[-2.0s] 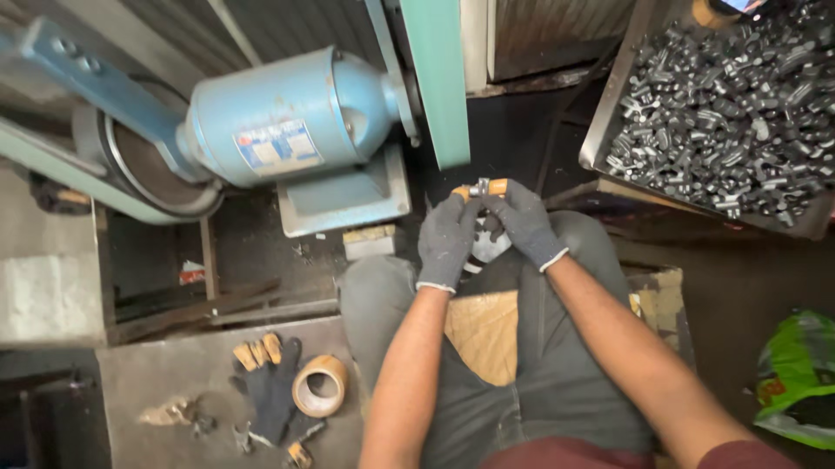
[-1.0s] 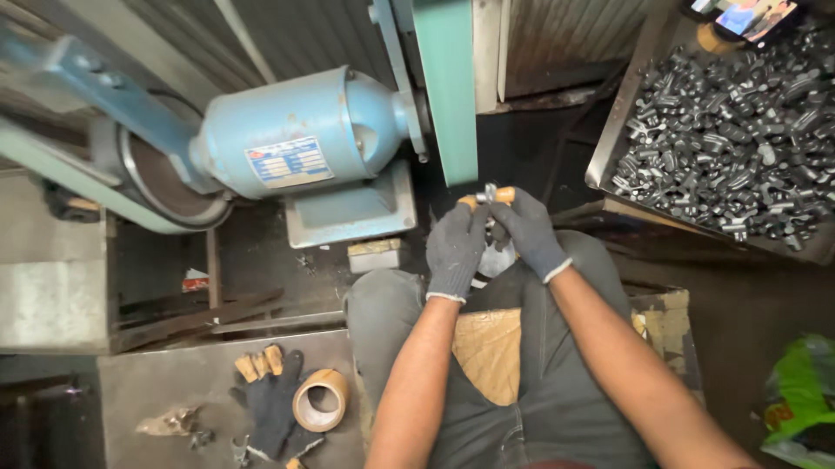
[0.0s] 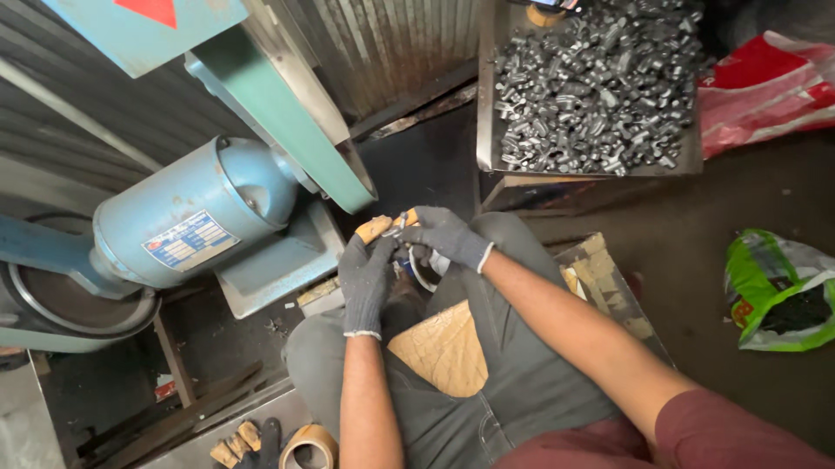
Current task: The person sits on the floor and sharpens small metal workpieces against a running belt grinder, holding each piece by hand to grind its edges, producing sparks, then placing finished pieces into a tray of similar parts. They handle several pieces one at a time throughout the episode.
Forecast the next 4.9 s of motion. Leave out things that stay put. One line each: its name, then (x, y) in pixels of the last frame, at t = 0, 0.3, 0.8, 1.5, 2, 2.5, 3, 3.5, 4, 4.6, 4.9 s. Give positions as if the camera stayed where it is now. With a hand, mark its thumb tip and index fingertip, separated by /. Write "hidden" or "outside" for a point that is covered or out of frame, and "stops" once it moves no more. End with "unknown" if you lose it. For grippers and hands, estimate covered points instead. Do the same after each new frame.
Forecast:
small shiny metal workpiece: (395, 229) (396, 228) (400, 207) (402, 202) (384, 222) (384, 217) (396, 216) (395, 205) hidden hidden hidden
small shiny metal workpiece: hidden hidden hidden hidden hidden hidden hidden hidden hidden (438, 217) (421, 236)
left hand: (390, 237)/(386, 222) (389, 232)/(382, 246) (397, 208)/(398, 227) (399, 209)/(399, 223) (376, 225)/(371, 208) (382, 224)/(381, 235) (391, 226)/(391, 240) (393, 218)/(391, 231) (454, 242)/(445, 242) (445, 242)/(429, 232) (420, 249)/(424, 237)
right hand: (406, 234)/(402, 231) (410, 229)/(410, 234) (414, 204)/(414, 202) (418, 203)/(414, 194) (405, 235)/(391, 223) (393, 219)/(396, 223) (406, 213)/(402, 218) (408, 208)/(404, 203) (515, 147)/(520, 140) (439, 227)/(444, 187) (425, 235)/(423, 205)

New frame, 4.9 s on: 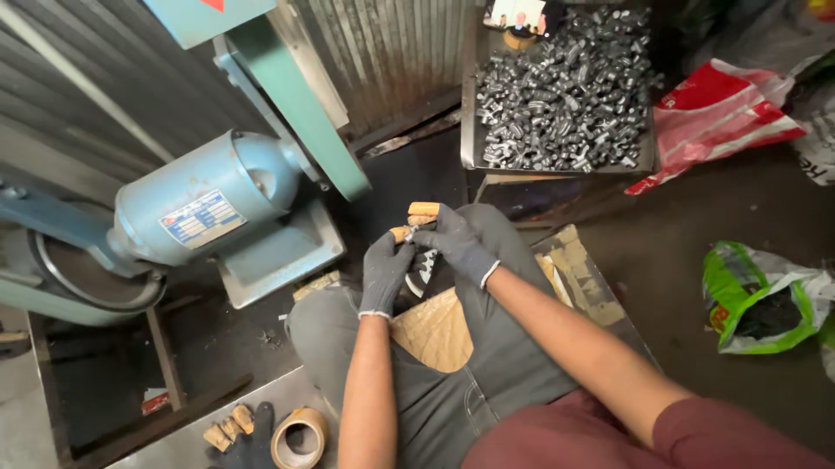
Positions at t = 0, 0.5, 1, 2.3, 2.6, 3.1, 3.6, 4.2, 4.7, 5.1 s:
small shiny metal workpiece: (412, 233) (414, 231) (378, 217) (386, 203) (386, 200) (393, 217) (381, 216) (379, 214) (392, 221) (382, 221)
left hand: (411, 245)/(415, 235) (410, 243)/(414, 243) (380, 231)/(377, 240) (384, 221)/(384, 222) (382, 208)/(386, 214) (390, 222)/(379, 212) (380, 222)/(381, 238) (377, 220)/(375, 225) (376, 224)/(380, 231) (375, 228)/(364, 217)
right hand: (416, 232)/(414, 206) (410, 238)/(403, 232) (387, 228)/(382, 227) (398, 211)/(392, 209) (395, 207)/(392, 202) (400, 221)/(395, 211) (391, 210)/(390, 209) (392, 210)/(391, 210) (397, 228)/(394, 212) (396, 226)/(392, 231)

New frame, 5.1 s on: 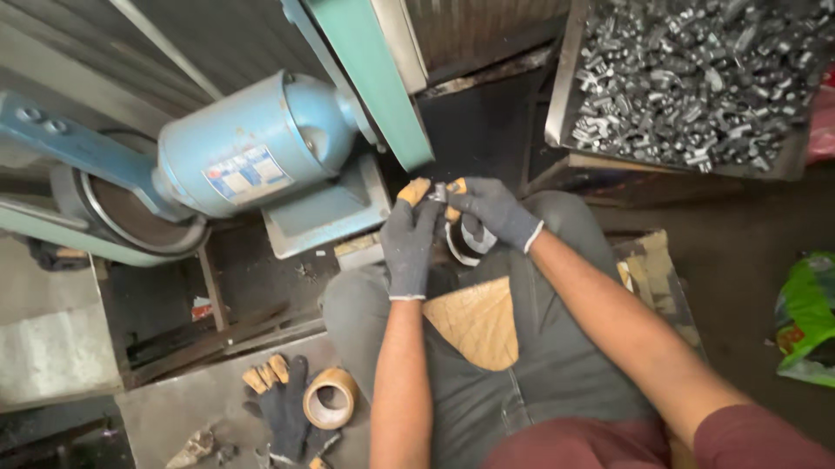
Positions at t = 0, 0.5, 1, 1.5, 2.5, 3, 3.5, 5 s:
small shiny metal workpiece: (438, 193) (434, 181) (449, 168) hidden hidden hidden hidden hidden
small shiny metal workpiece: hidden hidden hidden hidden (474, 197) (458, 191) (434, 184) (443, 165)
left hand: (431, 202)/(420, 186) (433, 185)/(430, 198) (448, 179)/(450, 190) (462, 212)/(455, 213) (471, 209)/(475, 203) (451, 214)/(445, 224) (434, 198)/(427, 214) (439, 173)/(439, 181)
right hand: (453, 200)/(447, 203) (443, 178)/(441, 179) (458, 166)/(454, 169) (571, 101)/(576, 91) (474, 204)/(472, 185) (465, 200)/(453, 185) (439, 194)/(435, 193) (454, 175)/(451, 168)

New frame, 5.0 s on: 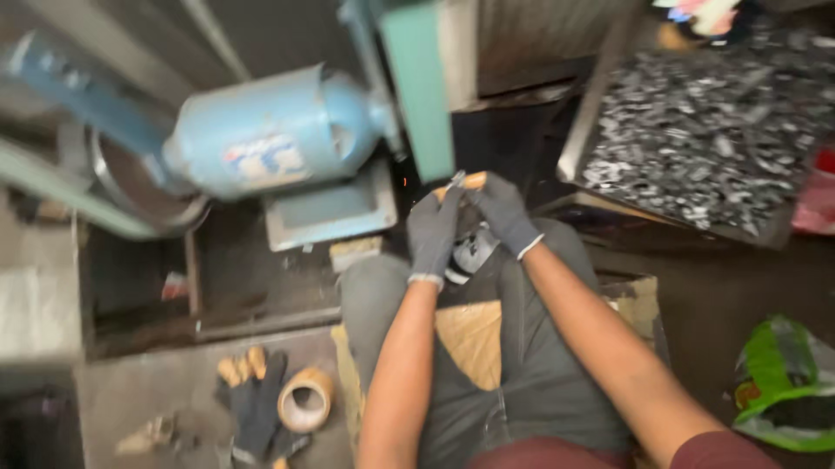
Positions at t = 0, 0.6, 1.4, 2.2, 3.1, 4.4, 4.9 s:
small shiny metal workpiece: (458, 181) (451, 207) (451, 196) (448, 208) (460, 200) hidden hidden
left hand: (455, 189)/(452, 196) (449, 212)/(440, 218) (447, 203)/(439, 210) (442, 215)/(438, 195) (452, 210)/(446, 216) (499, 242)/(491, 242) (505, 228)/(505, 213)
right hand: (466, 192)/(463, 185) (464, 213)/(463, 221) (463, 198)/(461, 191) (460, 218)/(451, 205) (470, 202)/(465, 197) (597, 176)/(590, 162) (526, 202)/(527, 182)

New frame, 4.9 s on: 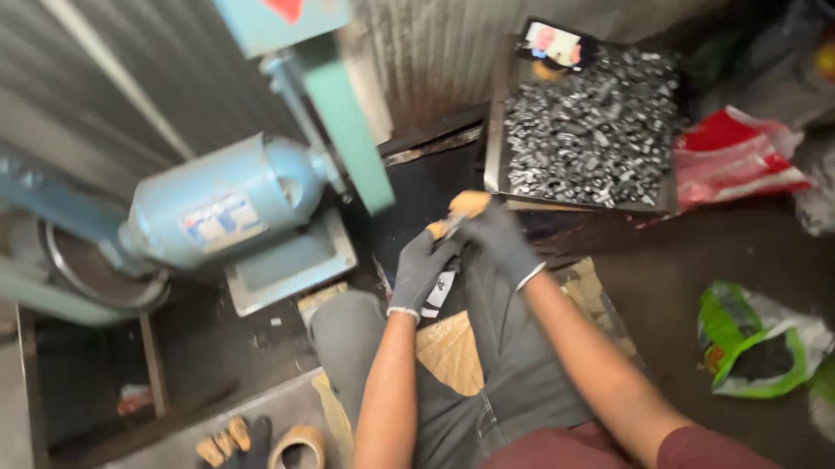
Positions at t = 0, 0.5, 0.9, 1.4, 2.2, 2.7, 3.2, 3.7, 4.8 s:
small shiny metal workpiece: (454, 224) (426, 249) (428, 254) (393, 234) (392, 236) (403, 222) (401, 241) (389, 229) (401, 242)
left hand: (450, 245)/(448, 233) (426, 261)/(425, 263) (430, 263)/(433, 261) (396, 243)/(391, 253) (394, 246)/(393, 254) (400, 233)/(395, 237) (401, 241)/(394, 235) (388, 236)/(390, 242) (386, 243)/(391, 244)
right hand: (463, 219)/(460, 203) (426, 259)/(418, 252) (427, 260)/(420, 249) (399, 245)/(393, 239) (400, 238)/(395, 237) (410, 227)/(404, 224) (406, 243)/(407, 232) (400, 231)/(401, 232) (402, 244)/(408, 234)

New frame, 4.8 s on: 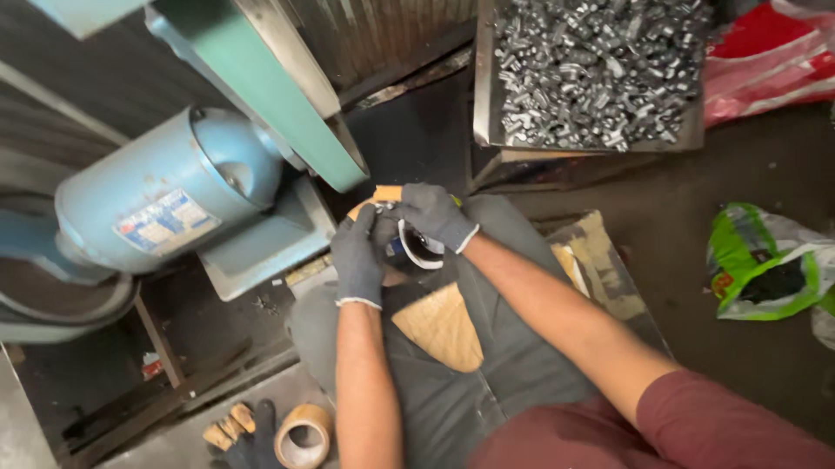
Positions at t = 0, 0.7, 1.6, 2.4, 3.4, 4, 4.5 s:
small shiny metal workpiece: (385, 207) (371, 195) (381, 182) (373, 193) hidden hidden hidden
left hand: (367, 210)/(374, 209) (372, 207)/(369, 218) (380, 190)/(385, 195) (371, 206)/(374, 205) (409, 217)/(401, 218) (431, 236)/(426, 230) (415, 234)/(415, 223)
right hand: (386, 208)/(391, 196) (385, 200)/(384, 203) (395, 178)/(393, 173) (384, 196)/(384, 191) (513, 120)/(506, 98) (529, 95)/(536, 90) (423, 220)/(414, 201)

